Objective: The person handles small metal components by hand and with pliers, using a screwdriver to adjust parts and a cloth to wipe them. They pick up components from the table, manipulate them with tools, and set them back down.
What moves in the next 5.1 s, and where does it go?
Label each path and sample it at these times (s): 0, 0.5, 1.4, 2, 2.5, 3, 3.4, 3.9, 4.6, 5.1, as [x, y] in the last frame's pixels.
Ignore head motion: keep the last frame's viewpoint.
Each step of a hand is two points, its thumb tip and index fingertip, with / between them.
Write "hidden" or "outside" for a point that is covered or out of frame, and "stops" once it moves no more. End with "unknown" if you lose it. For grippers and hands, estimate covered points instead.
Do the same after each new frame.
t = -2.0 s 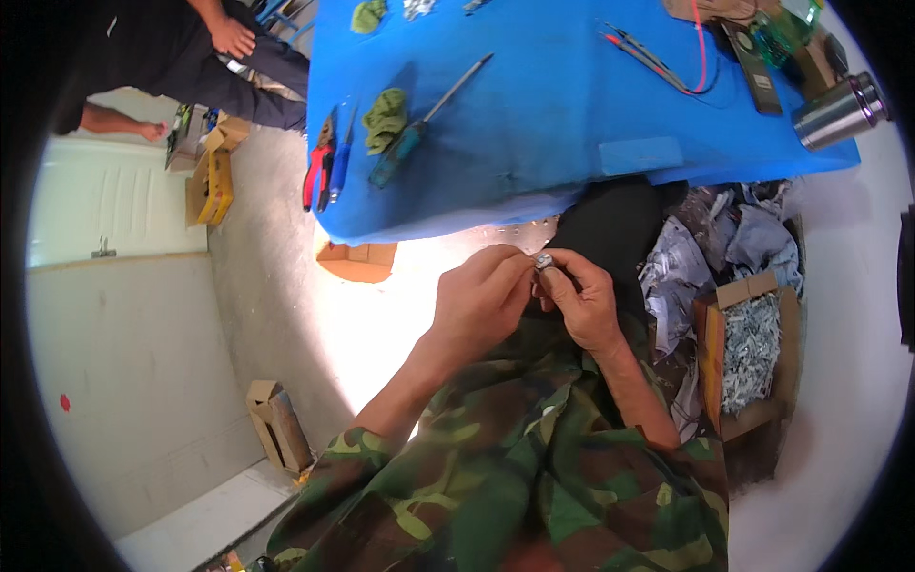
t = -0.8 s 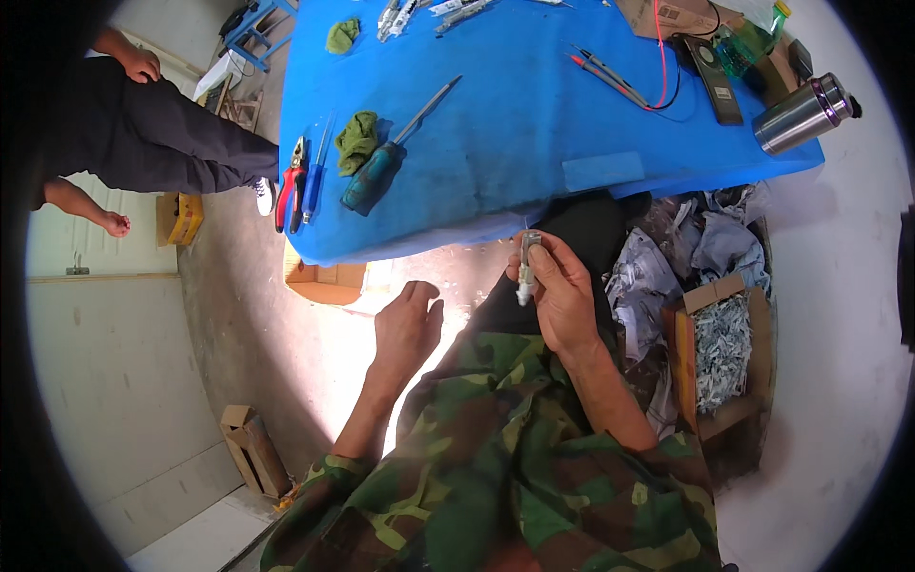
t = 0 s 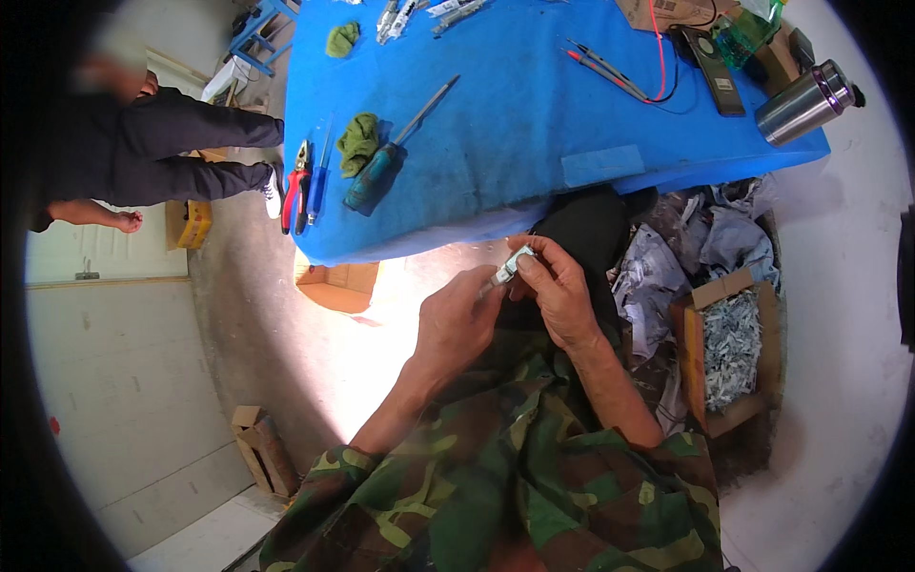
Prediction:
small gray cylindrical component with pin: [519, 259] [508, 272] [470, 301] [471, 300] [470, 300] [481, 281] [481, 285] [478, 282] [485, 283] [479, 265]
white component casing piece: [499, 277] [490, 287] [453, 307] [457, 302] [455, 303] [432, 293] [443, 281] [441, 275] [445, 276] [367, 220]
left hand: [496, 291]/[493, 269] [483, 301]/[480, 295] [455, 318]/[447, 304] [450, 316]/[448, 301] [448, 314]/[439, 314] [442, 305]/[438, 292] [452, 287]/[454, 281] [455, 278]/[457, 283] [456, 280]/[457, 277] [363, 215]/[374, 196]
right hand: [523, 259]/[512, 249] [520, 274]/[525, 234] [471, 310]/[469, 289] [474, 311]/[483, 297] [472, 311]/[485, 299] [476, 294]/[483, 273] [479, 298]/[482, 275] [481, 295]/[479, 274] [481, 294]/[479, 268] [470, 274]/[473, 255]

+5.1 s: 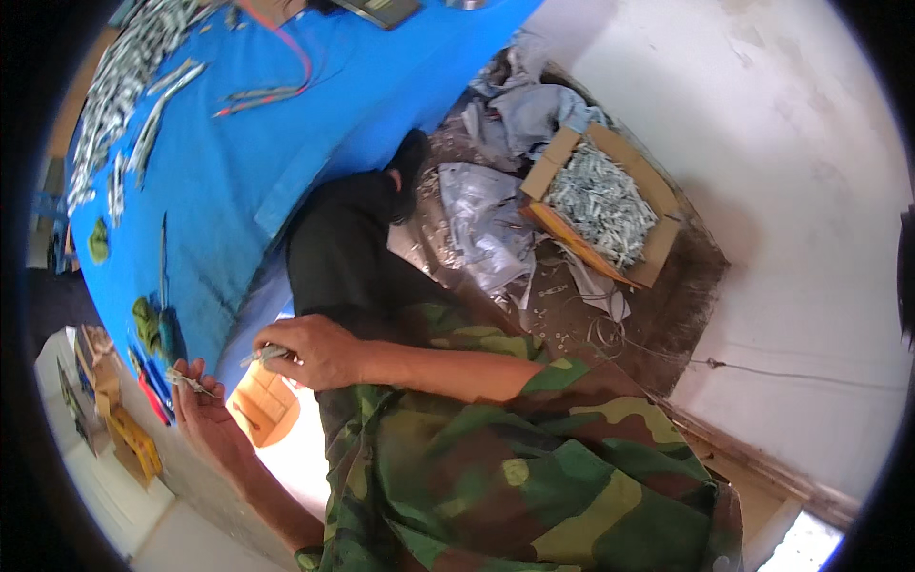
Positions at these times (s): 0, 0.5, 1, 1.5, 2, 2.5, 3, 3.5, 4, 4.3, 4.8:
small gray cylindrical component with pin: [272, 352] [276, 337] [289, 323] [292, 317] [288, 312] [287, 315] [287, 313] [290, 311] [293, 307] stops
red and black handled pliers: [149, 389] [149, 389] [149, 389] [149, 389] [149, 389] [149, 389] [145, 380] [152, 379] [152, 378] [151, 380] [123, 463]
left hand: [180, 383]/[180, 360] [315, 311]/[272, 258] [194, 389]/[184, 382] [160, 397]/[154, 394] [164, 380]/[155, 379] [154, 356]/[147, 356] [153, 386]/[152, 388] [168, 393]/[156, 395] [177, 397]/[160, 390] [175, 401]/[164, 397] [147, 483]/[135, 445]
right hand: [270, 365]/[262, 347] [280, 360]/[270, 340] [287, 336]/[285, 318] [289, 330]/[291, 312] [288, 330]/[278, 307] [290, 325]/[281, 310] [290, 323]/[282, 308] [292, 318]/[284, 307] [296, 315]/[288, 303] stops

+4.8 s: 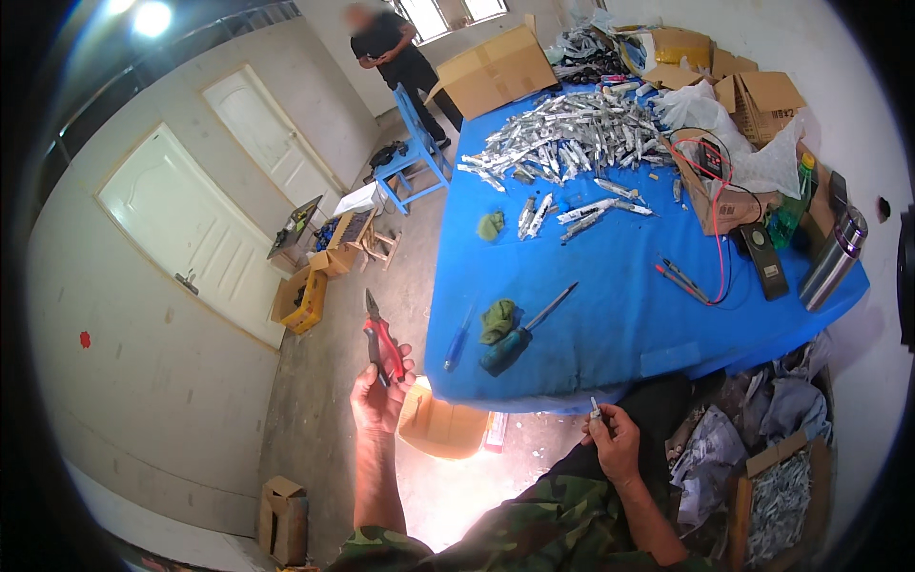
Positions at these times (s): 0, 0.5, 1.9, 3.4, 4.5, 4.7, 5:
red and black handled pliers: [379, 336] [486, 370] [563, 431] [562, 430] [559, 444] [553, 439] [554, 432]
left hand: [376, 365]/[396, 342] [486, 398]/[505, 375] [540, 461]/[546, 429] [540, 445]/[536, 431] [545, 471]/[540, 445] [533, 464]/[529, 429] [529, 456]/[530, 418]

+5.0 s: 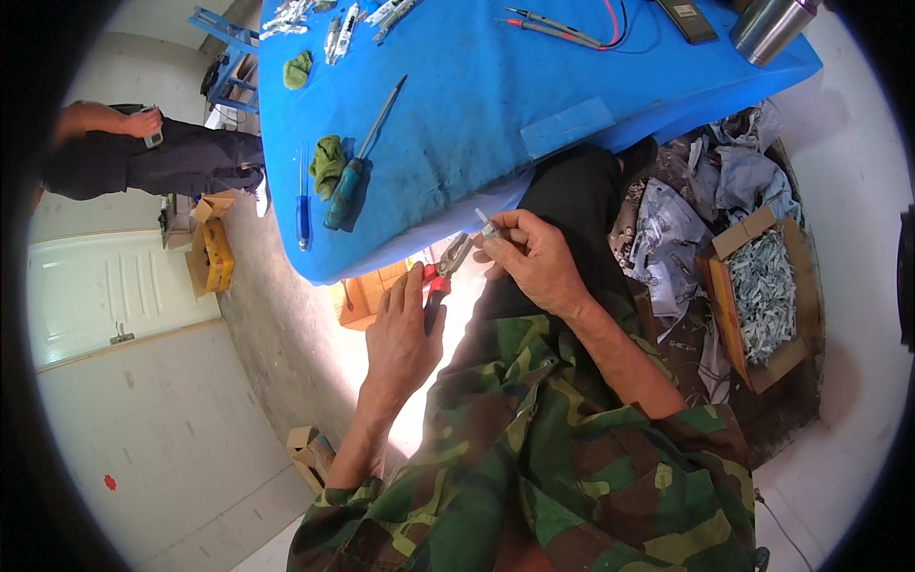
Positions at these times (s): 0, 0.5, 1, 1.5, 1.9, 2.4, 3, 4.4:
small gray cylindrical component with pin: [492, 232] [490, 238] [502, 249] [506, 246] [501, 246] [505, 236] [507, 239] [505, 261]
red and black handled pliers: [437, 277] [443, 276] [443, 278] [235, 310] [227, 303] [298, 273] [446, 294] [445, 271]
left hand: [438, 310]/[416, 263] [443, 302]/[423, 262] [447, 304]/[426, 272] [242, 306]/[254, 297] [236, 300]/[248, 290] [313, 284]/[323, 276] [456, 327]/[440, 287] [433, 292]/[421, 252]
right hand: [486, 241]/[484, 231] [486, 252]/[482, 228] [500, 242]/[491, 237] [503, 233]/[495, 219] [503, 231]/[499, 216] [511, 214]/[505, 206] [514, 216]/[506, 205] [505, 231]/[491, 230]

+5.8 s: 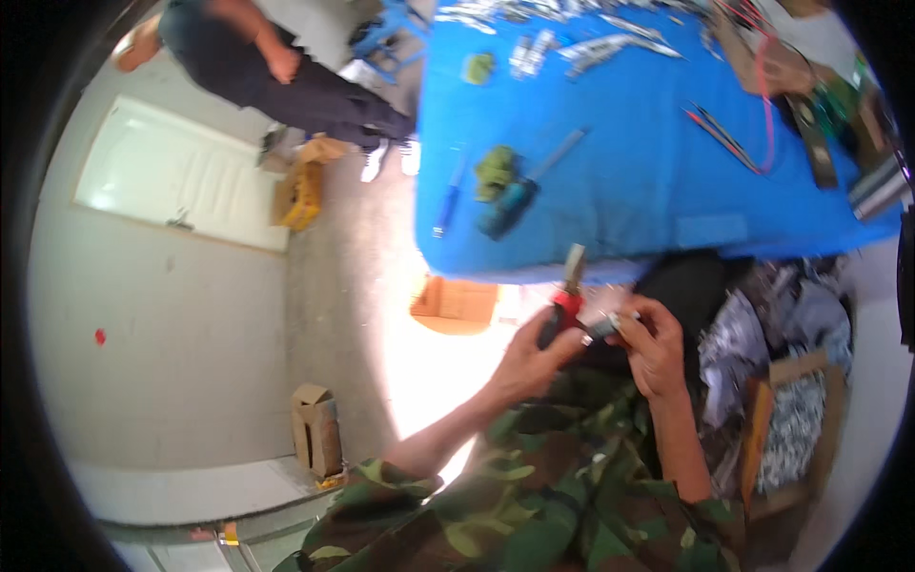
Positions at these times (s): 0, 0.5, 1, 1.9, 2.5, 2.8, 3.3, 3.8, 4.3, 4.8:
small gray cylindrical component with pin: [602, 327] [573, 314] [579, 317] [605, 290] [606, 285] [607, 283] [605, 286] [605, 300] [601, 307] [606, 297]
red and black handled pliers: [566, 302] [528, 287] [530, 291] [554, 332] [558, 331] [560, 331] [558, 333] [552, 338] [553, 340] [554, 320]
left hand: [575, 332]/[571, 316] [547, 312]/[543, 299] [554, 320]/[552, 305] [552, 359]/[552, 332] [556, 359]/[548, 324] [557, 360]/[546, 322] [555, 363]/[553, 336] [545, 356]/[545, 337] [549, 356]/[555, 337] [538, 339]/[546, 310]
right hand: [619, 314]/[621, 303] [602, 304]/[593, 309] [606, 297]/[594, 304] [618, 291]/[614, 288] [610, 300]/[617, 292] [612, 300]/[616, 292] [608, 307]/[614, 299] [602, 314]/[609, 284] [592, 316]/[596, 299] [596, 304]/[586, 320]

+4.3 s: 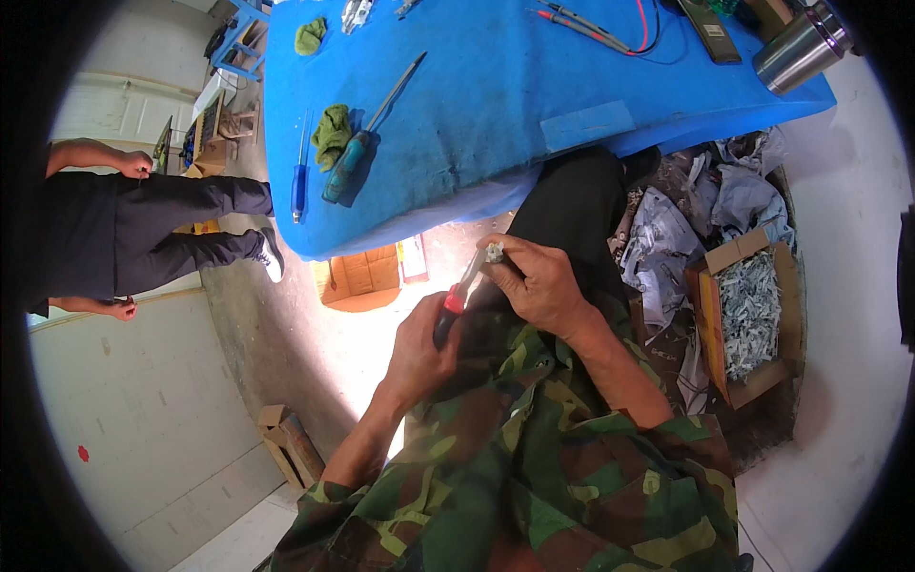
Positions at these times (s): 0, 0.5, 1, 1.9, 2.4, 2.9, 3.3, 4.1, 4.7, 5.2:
small gray cylindrical component with pin: [493, 253] [497, 240] [503, 236] [498, 246] [495, 250] [496, 248] [497, 243] [504, 236] [505, 262] [496, 260]
red and black handled pliers: [455, 300] [452, 279] [384, 266] [447, 288] [446, 292] [448, 293] [443, 277] [416, 280] [447, 287] [442, 283]
left hand: [456, 318]/[456, 297] [442, 302]/[439, 270] [380, 285]/[370, 259] [448, 312]/[441, 286] [443, 320]/[434, 291] [447, 322]/[438, 295] [439, 298]/[427, 276] [428, 306]/[420, 289] [453, 318]/[446, 279] [446, 311]/[438, 272]
right hand: [486, 266]/[486, 246] [486, 251]/[482, 271] [495, 247]/[497, 266] [492, 260]/[485, 267] [489, 265]/[497, 285] [490, 264]/[497, 283] [489, 254]/[499, 267] [505, 243]/[486, 252] [511, 253]/[484, 277] [503, 257]/[480, 281]

